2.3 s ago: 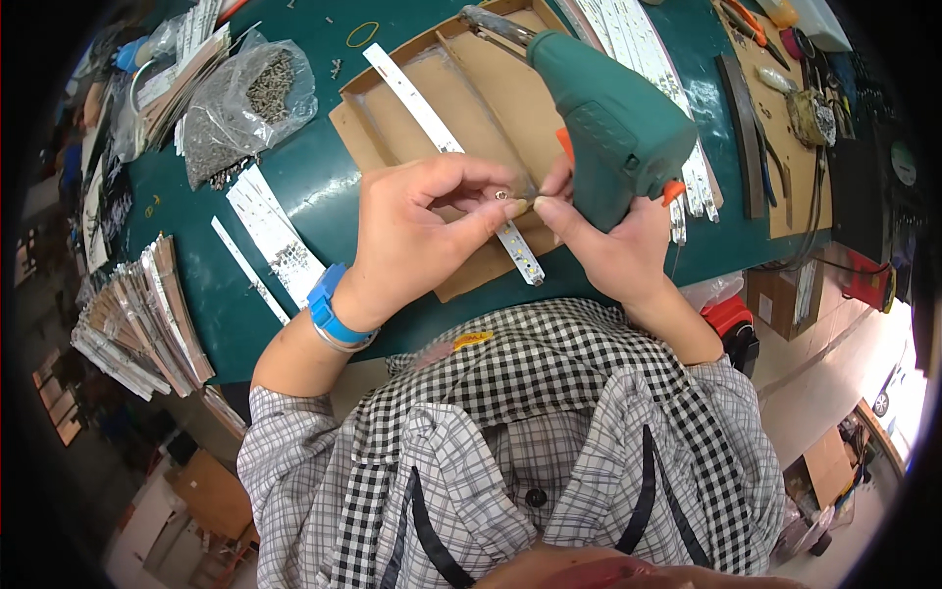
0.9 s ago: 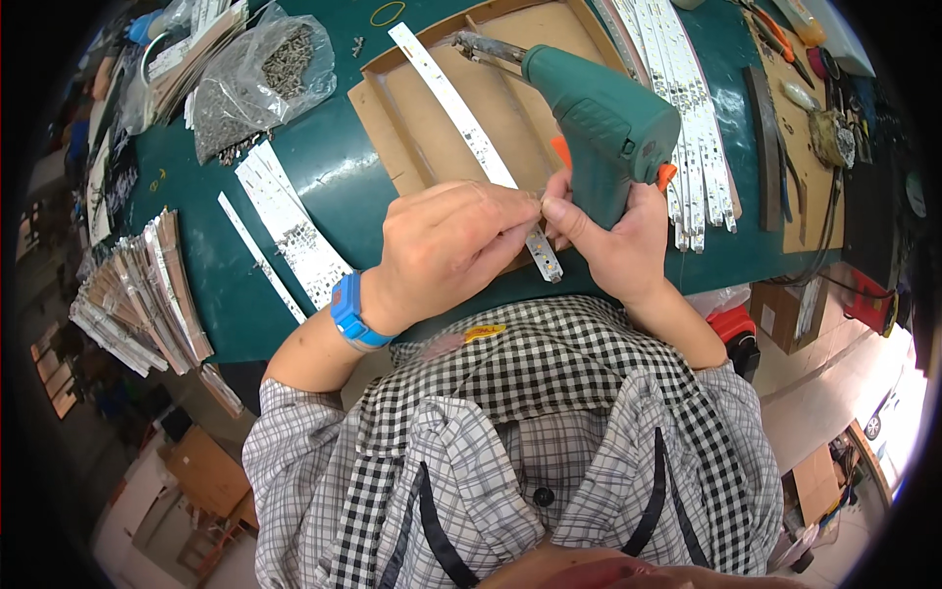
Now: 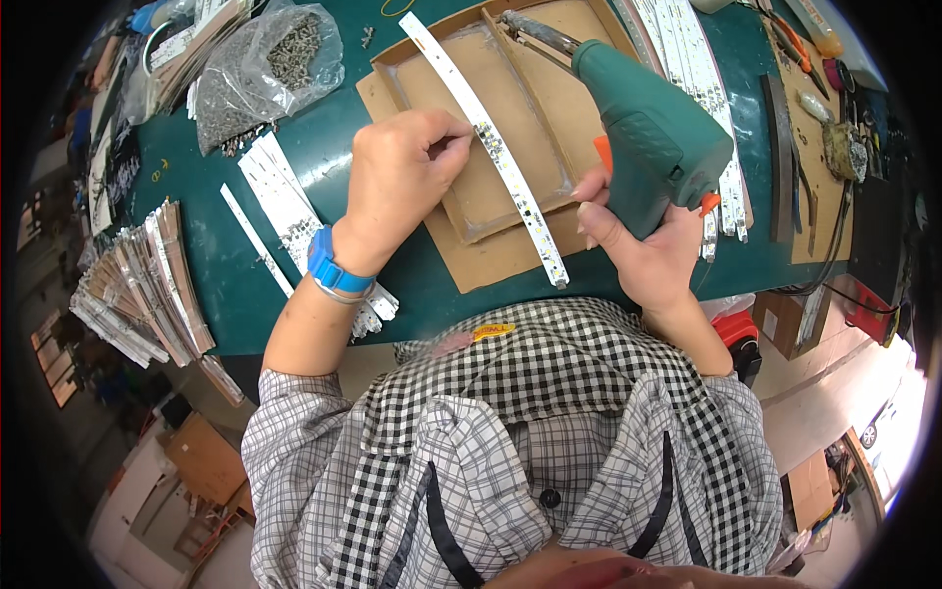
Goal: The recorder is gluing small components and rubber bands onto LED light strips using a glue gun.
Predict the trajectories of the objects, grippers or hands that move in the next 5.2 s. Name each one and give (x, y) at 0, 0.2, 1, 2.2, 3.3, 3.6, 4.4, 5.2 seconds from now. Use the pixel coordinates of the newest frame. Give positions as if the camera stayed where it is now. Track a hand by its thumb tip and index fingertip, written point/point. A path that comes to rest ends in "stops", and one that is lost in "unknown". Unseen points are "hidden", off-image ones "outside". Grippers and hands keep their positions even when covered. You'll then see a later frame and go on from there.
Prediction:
green glue gun: (651, 125) (657, 134) (662, 182) (803, 184) (752, 140) (761, 136) (753, 114) (691, 154)
white LED strip: (493, 143) (493, 143) (493, 143) (493, 143) (386, 206) (350, 242) (331, 229) (331, 229)
small metal component: (477, 133) (480, 132) (478, 132) (479, 132) (346, 187) hidden hidden hidden
left hand: (459, 135)/(460, 125) (460, 139)/(464, 129) (464, 140)/(464, 134) (464, 140)/(469, 129) (436, 306)/(455, 274) (388, 299)/(393, 278) (362, 43)/(348, 39) (387, 34)/(371, 30)
right hand: (580, 205)/(588, 184) (600, 224)/(608, 183) (624, 271)/(634, 217) (744, 266)/(747, 175) (716, 174)/(766, 145) (731, 169)/(773, 140) (720, 171)/(768, 133) (607, 231)/(642, 214)

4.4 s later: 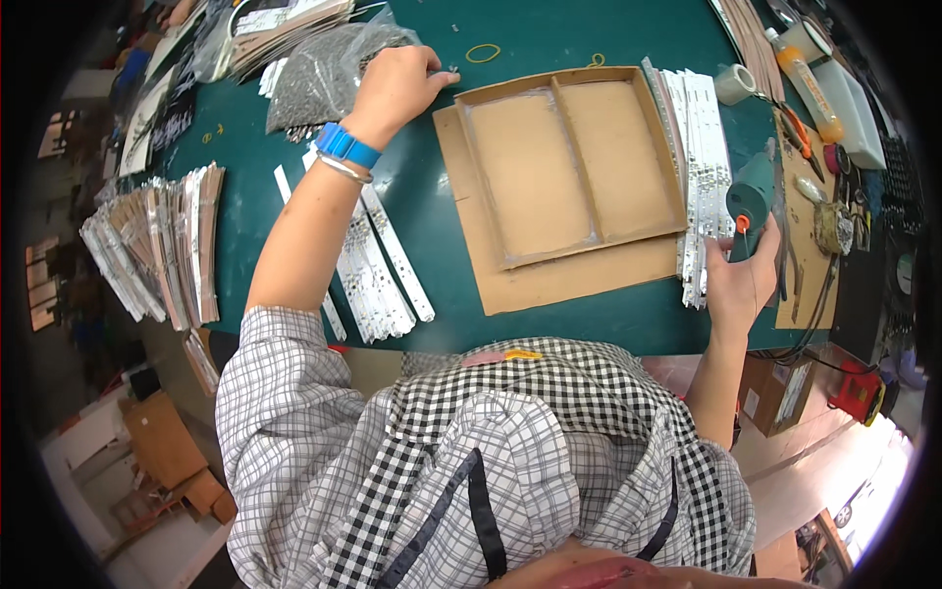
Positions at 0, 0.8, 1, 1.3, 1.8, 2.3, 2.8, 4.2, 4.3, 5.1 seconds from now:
green glue gun: (752, 194) (698, 221) (682, 227) (681, 239) (778, 250) (778, 201) (676, 180) (663, 200) (667, 203) (706, 242)
small metal component: hidden hidden hidden hidden hidden (543, 121) (582, 224) (546, 200) stops
left hand: (448, 78)/(436, 70) (468, 76)/(455, 68) (464, 66)/(452, 61) (461, 74)/(463, 61) (471, 68)/(476, 58) (532, 118)/(536, 107) (578, 237)/(576, 214) (531, 201)/(536, 192) stops
right hand: (720, 241)/(762, 210) (623, 277)/(653, 265) (610, 280)/(640, 264) (611, 279)/(636, 266) (706, 273)/(738, 258) (700, 253)/(732, 219) (612, 238)/(633, 209) (611, 252)/(628, 228) (616, 254)/(633, 231) (663, 305)/(675, 259)

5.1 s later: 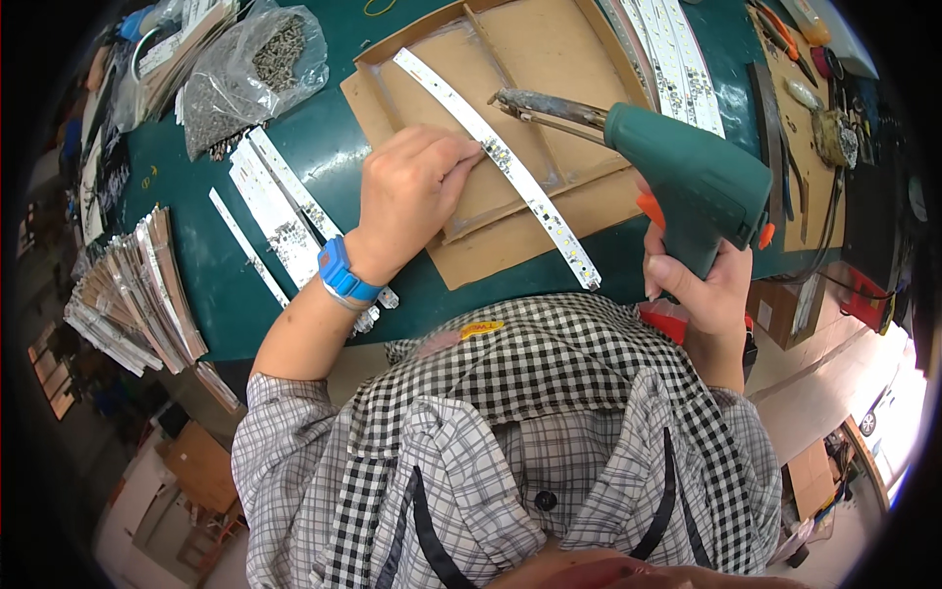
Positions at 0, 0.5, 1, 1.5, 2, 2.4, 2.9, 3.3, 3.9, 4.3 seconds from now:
green glue gun: (692, 169) (702, 177) (697, 182) (673, 187) (678, 175) (679, 176) (823, 175) (785, 138) (748, 114) (808, 136)
white LED strip: (502, 156) (502, 156) (512, 155) (514, 155) (514, 155) (514, 155) (514, 155) (510, 154) (335, 219) (306, 216)
left hand: (467, 154)/(471, 146) (471, 155)/(475, 145) (473, 155)/(476, 144) (473, 155)/(475, 147) (474, 155)/(477, 145) (474, 154)/(476, 146) (476, 155)/(476, 146) (549, 250)/(578, 228) (405, 311)/(422, 284) (352, 299)/(369, 279)
right hand: (647, 256)/(656, 193) (652, 264)/(661, 190) (653, 270)/(660, 204) (640, 272)/(649, 213) (644, 266)/(648, 220) (649, 270)/(650, 219) (772, 253)/(768, 161) (727, 175)/(768, 156) (714, 154)/(746, 137) (738, 167)/(767, 151)

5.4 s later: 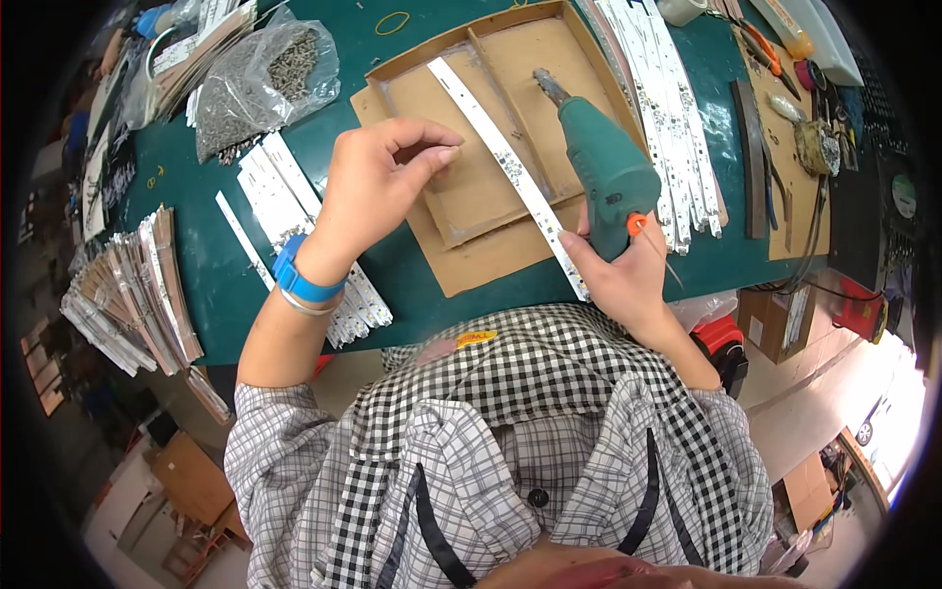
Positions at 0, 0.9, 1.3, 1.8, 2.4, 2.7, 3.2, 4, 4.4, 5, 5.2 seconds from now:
green glue gun: (608, 162) (591, 171) (599, 169) (669, 196) (663, 194) (690, 184) (782, 180) (712, 128) (709, 130) (776, 161) (781, 187)
white LED strip: (514, 168) (513, 170) (516, 171) (516, 171) (516, 171) (516, 171) (516, 171) (362, 236) (333, 220) (332, 211) (332, 211)
white LED strip: hidden hidden hidden hidden hidden hidden hidden hidden hidden (685, 130) (678, 175)
small metal component: (459, 146) (496, 157) (499, 162) (495, 157) (495, 157) (496, 158) (491, 159) hidden hidden hidden hidden
left hand: (439, 150)/(450, 139) (480, 161)/(483, 151) (485, 164)/(486, 154) (483, 163)/(483, 152) (482, 160)/(483, 152) (483, 160)/(485, 152) (466, 163)/(471, 143) (409, 313)/(431, 293) (362, 279)/(380, 263) (487, 152)/(488, 136) (511, 136)/(503, 127)
right hand: (568, 238)/(587, 191) (561, 234)/(589, 181) (576, 230)/(598, 170) (640, 279)/(641, 222) (634, 276)/(637, 229) (657, 268)/(655, 204) (732, 250)/(733, 178) (679, 177)/(713, 144) (680, 181)/(713, 146) (699, 201)/(736, 167) (693, 235)/(738, 180)

